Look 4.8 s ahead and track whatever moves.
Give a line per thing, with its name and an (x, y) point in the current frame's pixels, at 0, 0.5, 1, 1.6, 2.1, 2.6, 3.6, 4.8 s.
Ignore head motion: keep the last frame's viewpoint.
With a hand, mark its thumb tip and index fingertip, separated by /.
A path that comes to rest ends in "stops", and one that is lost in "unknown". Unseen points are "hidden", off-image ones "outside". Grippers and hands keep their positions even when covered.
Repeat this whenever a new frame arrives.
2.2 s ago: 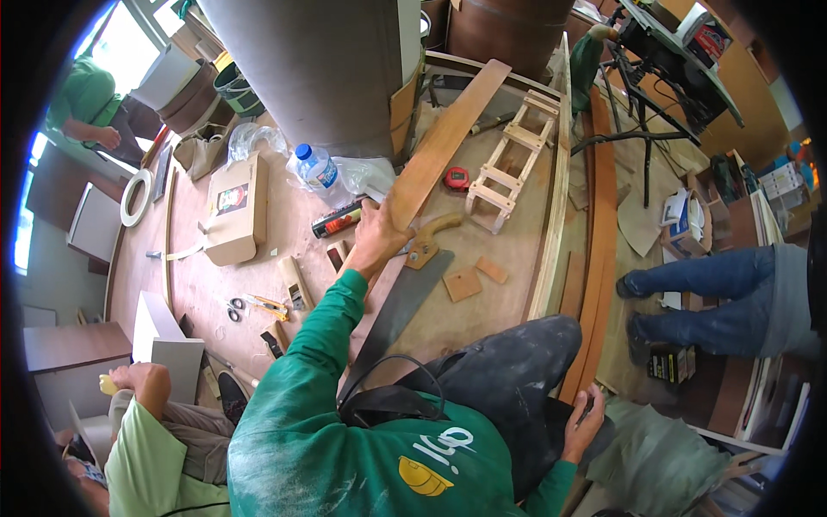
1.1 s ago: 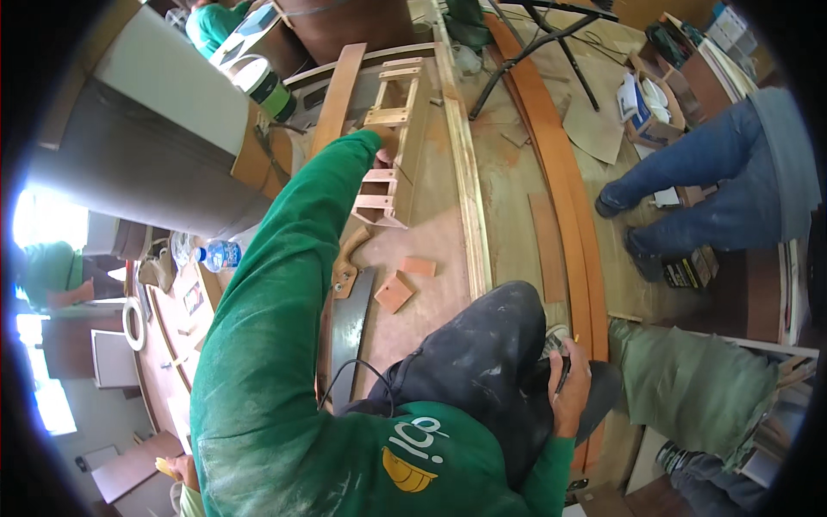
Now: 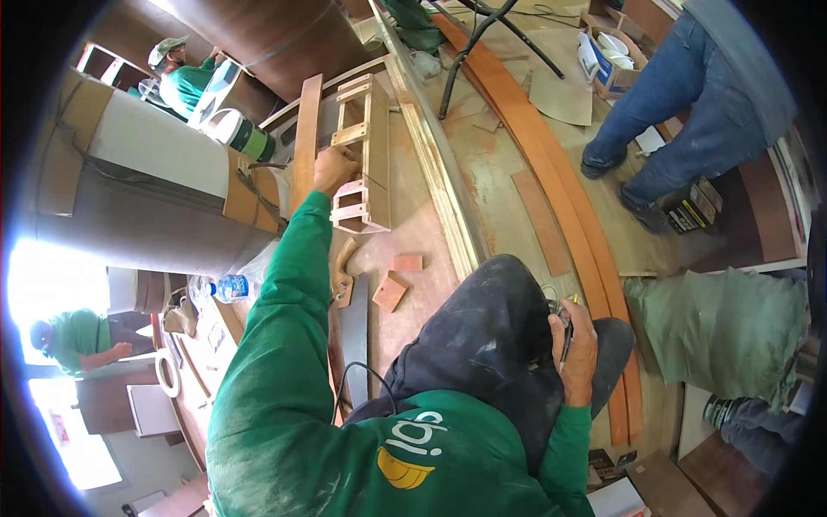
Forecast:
dark pencil with yellow end: (567, 339) (562, 339) (581, 308) (557, 285) (602, 310) (600, 321) (604, 316) (625, 318)
small orange wood piece: hidden hidden (566, 287) (559, 272) (582, 277) (576, 278) hidden (502, 243)
left hand: (358, 163)/(352, 160) (313, 148)/(298, 132) (559, 279)/(569, 257) (547, 254)/(553, 243) (566, 275)/(565, 268) (570, 287)/(572, 283) (573, 302)/(581, 276) (369, 161)/(355, 166)
right hand: (556, 317)/(566, 302) (550, 315)/(562, 299) (573, 295)/(568, 291) (563, 281)/(561, 277) (597, 291)/(600, 283) (586, 300)/(594, 287) (597, 299)/(603, 294) (625, 303)/(634, 295)

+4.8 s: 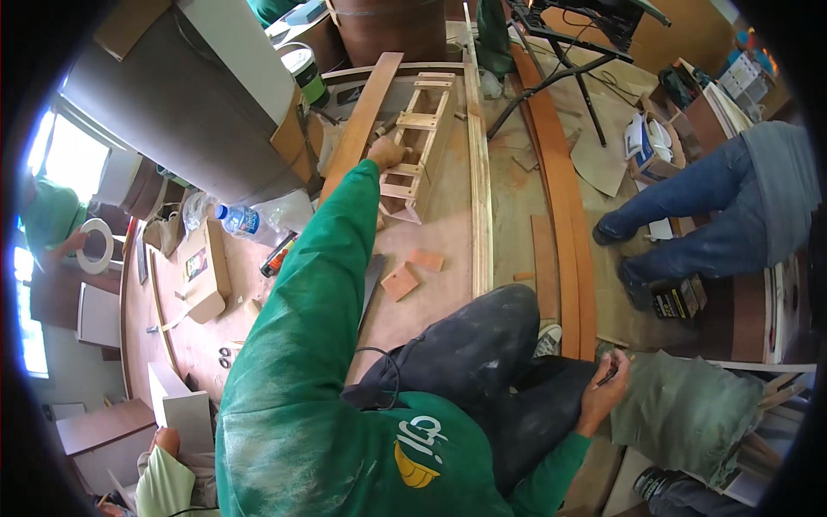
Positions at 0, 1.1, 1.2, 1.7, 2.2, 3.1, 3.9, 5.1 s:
long reddish wooden plank: (344, 158) (344, 158) (344, 158) (343, 229) (314, 213) (389, 228) (367, 255) (367, 255)
wooden box frame with crossbars: (419, 140) (475, 229) (472, 231) (464, 235) stops
dark pencil with yellow end: (607, 374) (621, 363) (619, 363) (625, 374) (625, 383) (628, 382) hidden hidden
left hand: (425, 155)/(409, 155) (460, 248)/(453, 232) (460, 246)/(451, 230) (347, 284)/(313, 245) (305, 266)/(297, 233) (386, 287)/(363, 242) (382, 345)/(380, 320) (352, 440)/(352, 419)

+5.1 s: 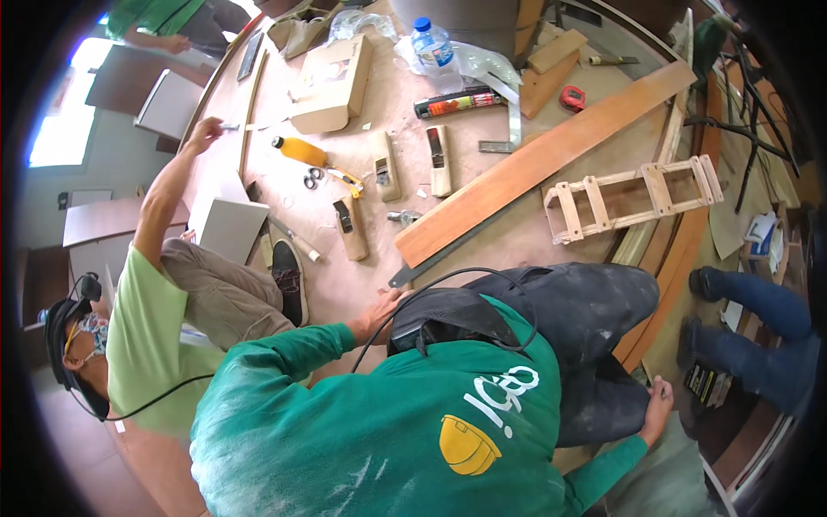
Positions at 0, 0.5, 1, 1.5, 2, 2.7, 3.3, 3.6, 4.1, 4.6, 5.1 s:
long reddish wooden plank: (543, 156) (556, 149) (532, 119) (529, 109) stops
hand saw with wooden handle: (459, 242) (459, 242) (509, 157) (492, 154) (485, 181) stops
small brown wood strip: hidden hidden (516, 175) (516, 175) hidden hidden hidden hidden (526, 178) (534, 166) (527, 160)
left hand: (404, 326)/(416, 304) (462, 254)/(455, 197) (426, 195)/(442, 144) (432, 190)/(438, 135) (429, 203)/(437, 143) (491, 188)/(523, 157) (513, 193)/(524, 185) (515, 214)/(513, 206) (523, 156)/(540, 159) (530, 157)/(544, 154) (523, 154)/(534, 154)

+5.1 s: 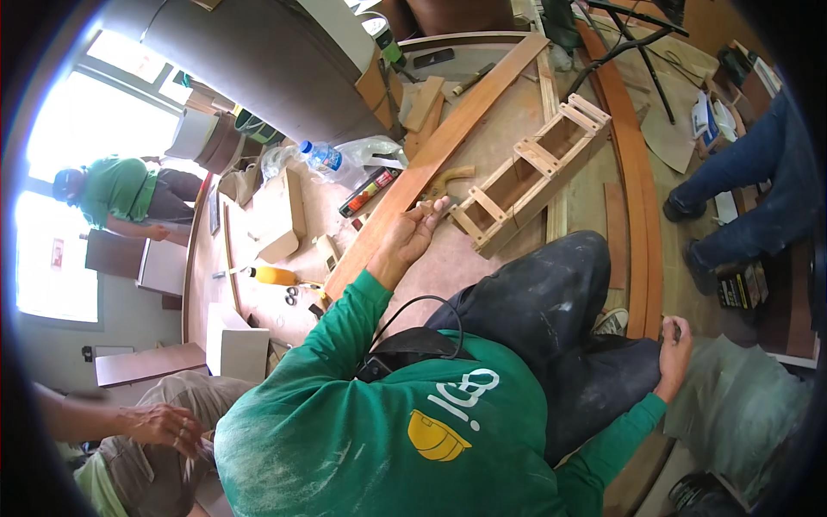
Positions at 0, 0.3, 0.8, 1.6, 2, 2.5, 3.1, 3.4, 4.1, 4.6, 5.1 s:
dark pencil with yellow end: (676, 332) (677, 330) hidden hidden hidden hidden (649, 308) (641, 174) (678, 180) (698, 334) (615, 290)
small brown wood strip: (428, 207) hidden hidden hidden hidden hidden hidden hidden (428, 261) stops
left hand: (423, 204)/(434, 199) (420, 218)/(427, 216) (444, 283)/(440, 270) (452, 292)/(448, 277) (455, 300)/(449, 287) (437, 272)/(437, 260) (433, 282)/(445, 265) (430, 282)/(438, 265) (405, 232)/(405, 215) (519, 174)/(505, 138) (524, 198)/(491, 138)
right hand: (669, 319)/(670, 321) (668, 317)/(670, 318) (667, 314)/(671, 324) (654, 287)/(665, 288) (641, 296)/(650, 303) (657, 318)/(665, 327) (640, 297)/(646, 305) (618, 163)/(633, 155) (659, 171)/(668, 162) (689, 318)/(694, 319) (614, 284)/(614, 274)

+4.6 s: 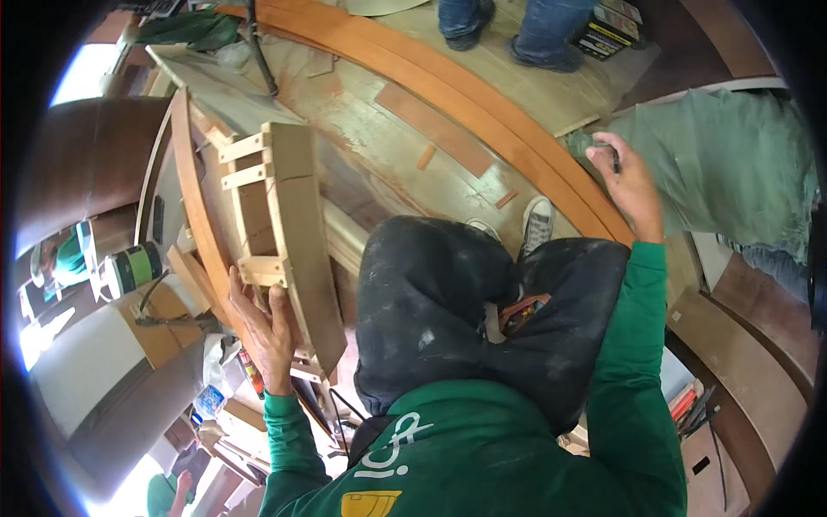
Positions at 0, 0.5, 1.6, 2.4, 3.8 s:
wooden box frame with crossbars: (282, 252) (275, 251) (288, 251) (284, 240) (271, 354)
dark pencil with yellow end: (614, 158) (487, 181) (637, 233) (595, 402) (344, 391)
small orange wood piece: (425, 156) (425, 156) (633, 218) (600, 388) (257, 369)
left hand: (274, 289)/(234, 271) (300, 302)/(231, 278) (304, 267)/(236, 240) (312, 267)/(242, 237) (268, 394)/(267, 379)
right hand: (588, 154)/(594, 142) (480, 179)/(470, 168) (637, 244)/(636, 230) (594, 403)/(601, 390) (303, 375)/(314, 358)

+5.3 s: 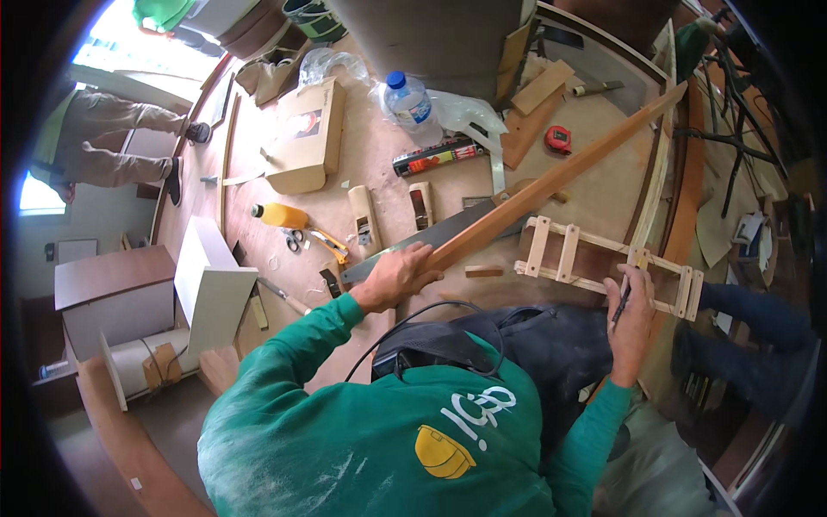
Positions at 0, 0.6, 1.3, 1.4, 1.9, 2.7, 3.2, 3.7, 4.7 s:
long reddish wooden plank: (536, 193) (534, 169) stops
dark pencil with yellow end: (623, 301) (620, 301) (608, 306) (608, 307) (607, 309) (599, 312) (629, 337) hidden hidden
stacked pair of wooden offcuts: (536, 102) (536, 102) (554, 53) (575, 46) (584, 58) (591, 76) (581, 83) stops
left hand: (439, 278)/(427, 259) (421, 246)/(417, 222) (583, 60)/(581, 21) (613, 36)/(609, 6) (594, 75)/(600, 27) (578, 82)/(580, 54) (523, 174)/(526, 146) (453, 271)/(460, 249) (306, 237)/(294, 247)
right hand: (613, 280)/(626, 268) (612, 279)/(625, 267) (601, 289)/(615, 274) (600, 290)/(614, 274) (598, 292)/(611, 277) (594, 296)/(605, 279) (624, 312)/(636, 299) (632, 386)/(633, 382) (608, 419)/(612, 419)

